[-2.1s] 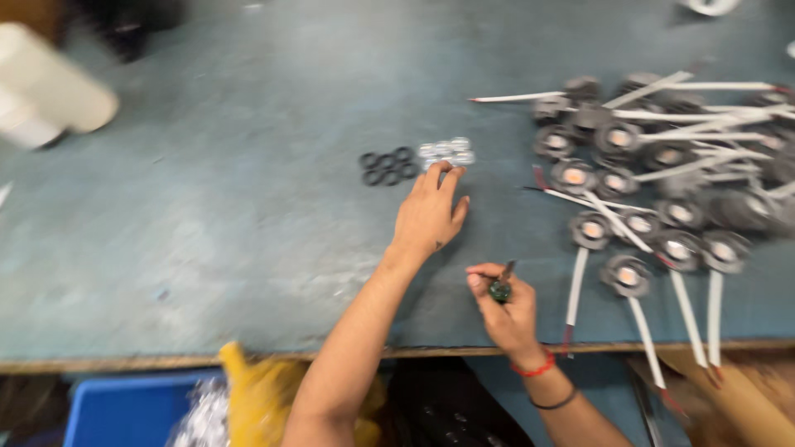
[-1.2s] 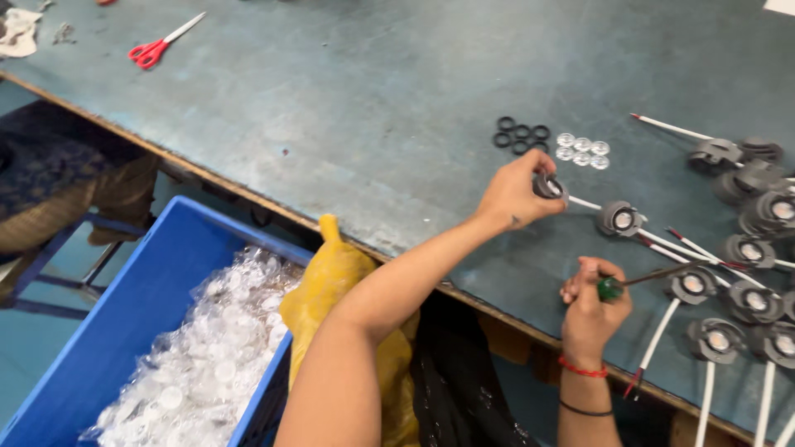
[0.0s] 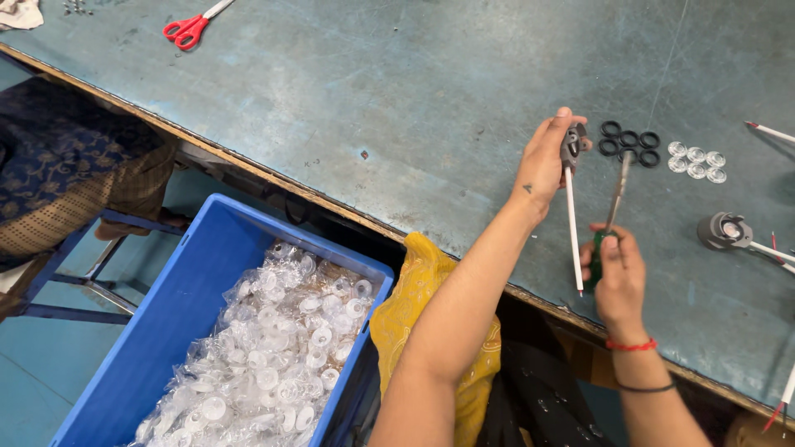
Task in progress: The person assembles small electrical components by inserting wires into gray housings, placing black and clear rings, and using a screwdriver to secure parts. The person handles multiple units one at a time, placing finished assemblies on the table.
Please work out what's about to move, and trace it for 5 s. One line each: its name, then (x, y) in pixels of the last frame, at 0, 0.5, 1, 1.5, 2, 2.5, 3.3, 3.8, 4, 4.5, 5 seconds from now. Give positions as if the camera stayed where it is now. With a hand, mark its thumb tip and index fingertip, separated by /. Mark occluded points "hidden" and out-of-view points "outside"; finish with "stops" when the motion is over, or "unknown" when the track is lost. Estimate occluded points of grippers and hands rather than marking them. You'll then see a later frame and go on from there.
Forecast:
green-handled screwdriver: (610, 220) (612, 224) (611, 225) (613, 225) (616, 221) (617, 221) (616, 221) (615, 221) (615, 219) (597, 211) (595, 208)
gray housing with white wire: (573, 144) (568, 152) (566, 152) (571, 153) (575, 150) (576, 149) (576, 150) (576, 150) (577, 148) (592, 144) (595, 143)
left hand: (567, 100)/(592, 114) (561, 109)/(586, 127) (560, 108)/(585, 128) (566, 109)/(590, 130) (568, 107)/(592, 128) (569, 108)/(594, 128) (569, 107)/(595, 128) (571, 107)/(596, 128) (565, 105)/(599, 123) (591, 105)/(624, 102) (589, 104)/(625, 101)
right hand: (613, 233)/(596, 226) (605, 238)/(593, 229) (605, 236)/(591, 228) (609, 235)/(596, 227) (611, 234)/(597, 226) (611, 234)/(597, 226) (610, 233)/(596, 226) (610, 235)/(596, 228) (610, 235)/(594, 230) (599, 227)/(588, 225) (597, 221)/(579, 222)

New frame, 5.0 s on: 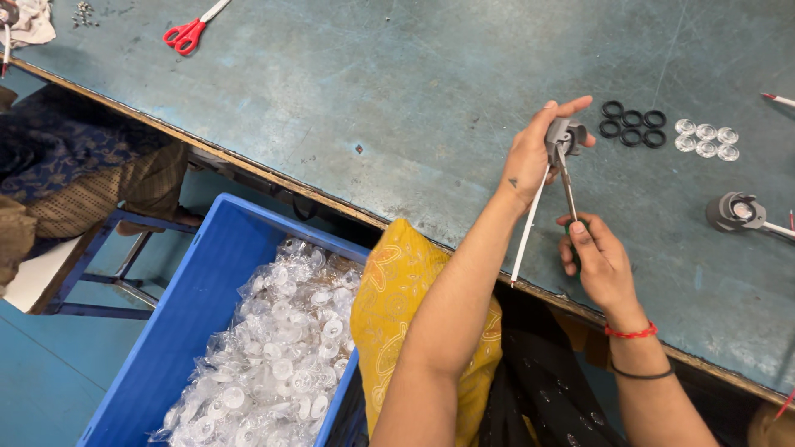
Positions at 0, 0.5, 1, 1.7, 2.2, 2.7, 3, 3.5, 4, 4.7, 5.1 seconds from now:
green-handled screwdriver: (571, 207) (570, 211) (561, 219) (570, 207) (576, 211) (579, 216) (576, 221) (574, 211) (581, 237) (581, 242) (580, 246)
gray housing with white wire: (564, 138) (554, 133) (532, 144) (543, 126) (555, 139) (563, 148) (560, 146) (564, 135) (623, 152) (637, 146) (639, 146)
left hand: (553, 95)/(596, 90) (543, 91)/(588, 81) (520, 109)/(563, 107) (536, 86)/(569, 104) (557, 102)/(572, 117) (577, 120)/(581, 129) (571, 118)/(578, 130) (580, 117)/(584, 127) (657, 143)/(639, 143) (678, 137)/(648, 134) (689, 130)/(655, 127)
right hand: (574, 221)/(557, 222) (567, 223)/(563, 207) (560, 238)/(564, 221) (566, 227)/(575, 204) (576, 231)/(582, 207) (580, 237)/(582, 217) (578, 241)/(582, 221) (579, 224)/(567, 213) (592, 220)/(558, 208) (597, 210)/(558, 210) (595, 219)/(559, 205)

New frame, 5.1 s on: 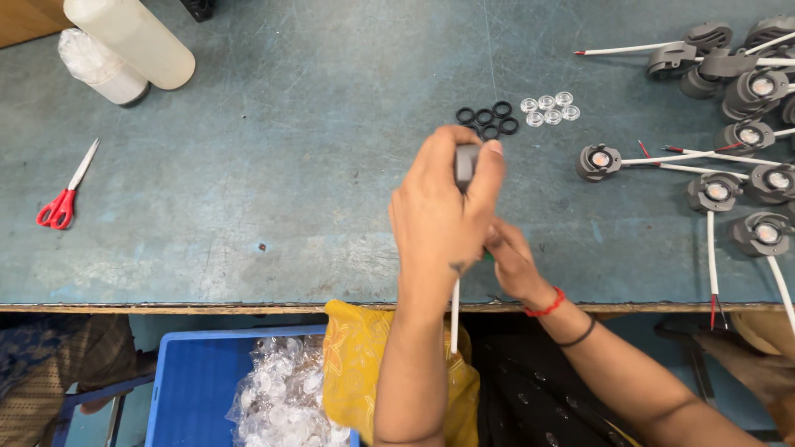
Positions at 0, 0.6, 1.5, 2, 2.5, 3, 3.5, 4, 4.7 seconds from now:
green-handled screwdriver: (489, 249) (491, 254) (499, 235) (503, 226) (517, 225) (517, 227) (526, 218) (555, 223) (679, 254)
gray housing with white wire: (467, 165) (476, 163) (477, 164) (459, 174) (412, 175) (430, 193) (438, 162) (485, 197) (686, 212)
left hand: (493, 140)/(474, 142) (506, 147)/(482, 146) (514, 145)/(494, 148) (436, 141)/(467, 152) (358, 144)/(429, 152) (377, 148)/(451, 171) (431, 133)/(442, 125) (506, 168)/(501, 160) (461, 207)/(458, 195)
right hand: (486, 224)/(457, 220) (490, 226)/(463, 235) (489, 223)/(461, 226) (497, 232)/(488, 240) (497, 239)/(498, 240) (494, 240)/(497, 240) (505, 229)/(505, 229) (514, 238)/(514, 220) (674, 260)/(681, 235)

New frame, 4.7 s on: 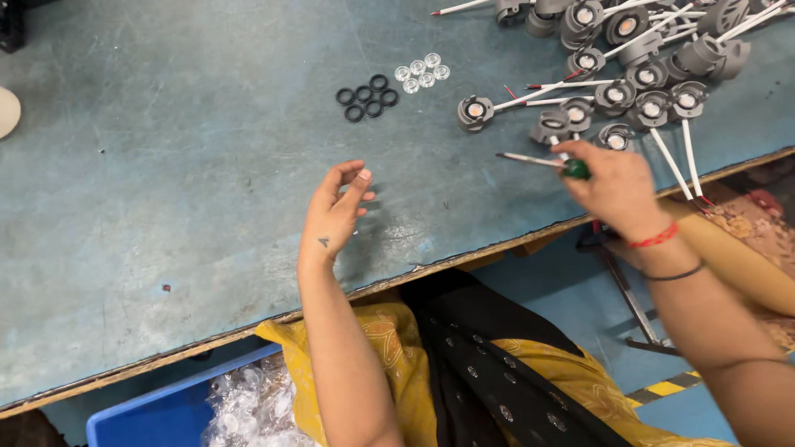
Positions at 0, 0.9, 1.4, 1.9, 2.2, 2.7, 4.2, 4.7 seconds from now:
green-handled screwdriver: (559, 165) (483, 127) (496, 24) outside (377, 81) (411, 167) (380, 204) (381, 203)
gray housing with white wire: (551, 127) (572, 99) stops
gray housing with white wire: (475, 112) (499, 89) (518, 69) (537, 50) stops
gray housing with white wire: (512, 10) (512, 10) (511, 6) outside (360, 136) (307, 160) (312, 170) (310, 167)
left hand: (366, 174)/(363, 164) (381, 181)/(365, 169) (372, 185)/(355, 173) (367, 164)/(340, 135) (307, 133)/(342, 115) (260, 144)/(297, 128) (274, 154)/(305, 142) (268, 148)/(302, 139)
right hand: (556, 172)/(556, 149) (485, 113)/(463, 95) (485, 15)/outside outside (343, 101)/(336, 96) (405, 174)/(392, 177) (386, 220)/(380, 198) (389, 217)/(378, 194)

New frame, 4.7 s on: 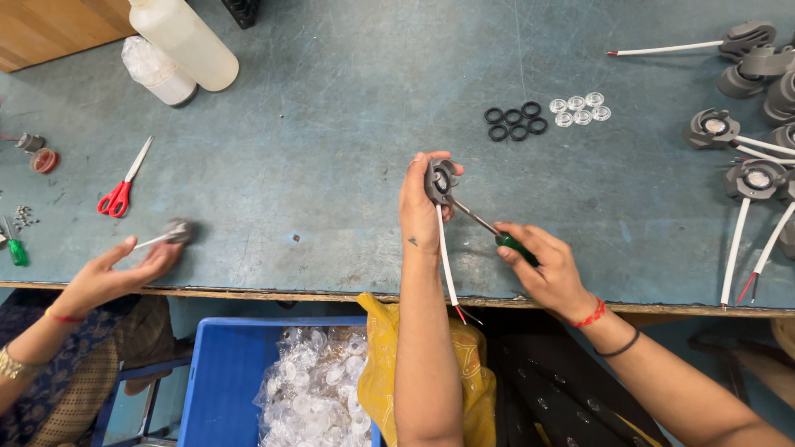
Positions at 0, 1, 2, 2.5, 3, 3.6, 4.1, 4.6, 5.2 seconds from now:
green-handled screwdriver: (498, 233) (507, 245) (630, 257) (653, 264) (656, 222) (647, 206) (652, 203) (654, 206) (640, 221)
gray housing with white wire: (440, 180) (474, 184) (665, 154) (779, 117) (716, 143) stops
gray housing with white wire: (181, 231) (181, 231) (181, 231) (181, 231) (181, 231) (311, 200) (444, 199) (474, 190) (492, 208)
left hand: (417, 157)/(446, 156) (467, 173)/(484, 172) (693, 144)/(674, 124) outside/(790, 85) (508, 149)/(483, 122) (342, 192)/(310, 171) (459, 201)/(445, 181) (501, 174)/(473, 156) (507, 230)/(516, 175)
right hand: (502, 249)/(499, 225) (505, 262)/(501, 237) (608, 254)/(606, 258) (626, 256)/(622, 258) (630, 232)/(648, 197) (652, 242)/(655, 210) (647, 244)/(642, 221) (639, 243)/(641, 224) (507, 129)/(507, 107)

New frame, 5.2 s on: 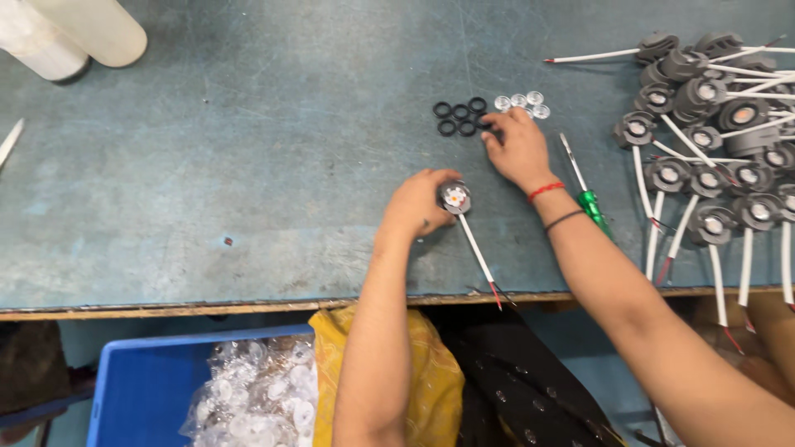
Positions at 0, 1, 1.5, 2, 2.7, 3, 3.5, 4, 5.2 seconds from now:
gray housing with white wire: (455, 196) (444, 215) (412, 217) (394, 217) (385, 214) (384, 212) (421, 226) (459, 231) (467, 225)
black ring: (484, 122) (475, 163) stops
clear round lens: hidden (502, 146) (495, 172) (468, 202) (470, 207) (471, 207) (469, 215) (475, 229) (469, 224)
left hand: (461, 221)/(468, 165) (448, 240)/(451, 197) (427, 245)/(434, 201) (409, 251)/(412, 204) (401, 248)/(402, 201) (400, 248)/(400, 202) (424, 258)/(433, 207) (445, 265)/(456, 214) (453, 261)/(462, 210)
right hand: (462, 118)/(461, 95) (485, 133)/(495, 124) (509, 157)/(523, 152) (482, 195)/(496, 192) (488, 197)/(502, 192) (491, 197)/(505, 192) (471, 213)/(483, 204) (475, 238)/(469, 224) (477, 245)/(464, 228)

